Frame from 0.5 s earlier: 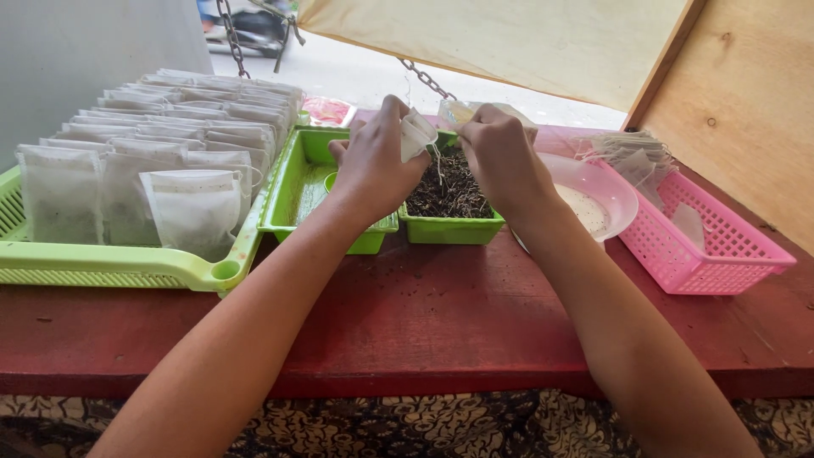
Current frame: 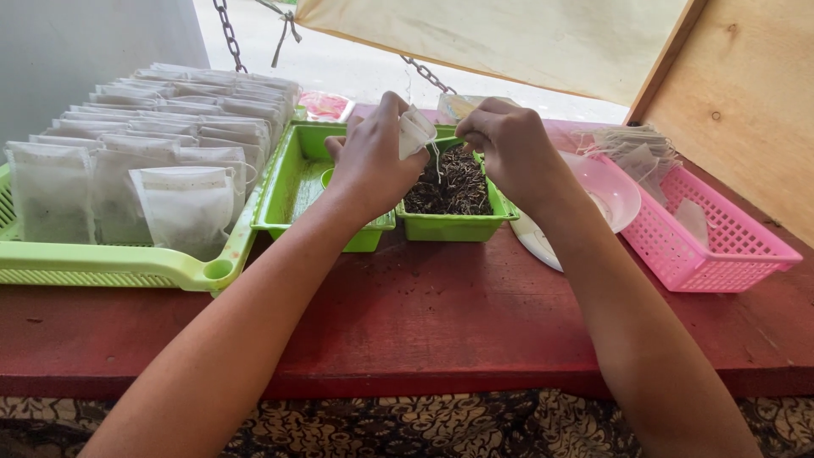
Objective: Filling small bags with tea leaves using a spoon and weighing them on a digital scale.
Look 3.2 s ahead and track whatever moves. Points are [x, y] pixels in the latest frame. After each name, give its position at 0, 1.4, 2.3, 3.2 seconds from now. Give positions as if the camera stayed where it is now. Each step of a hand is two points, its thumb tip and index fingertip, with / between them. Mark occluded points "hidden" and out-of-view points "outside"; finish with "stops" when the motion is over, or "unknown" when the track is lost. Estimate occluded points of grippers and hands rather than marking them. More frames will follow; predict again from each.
green plastic spoon: hidden [461, 169] [460, 172] [482, 163]
right hand: [463, 133]/[457, 139] [486, 144]/[475, 152] [478, 145]/[468, 156] [524, 144]/[496, 153]

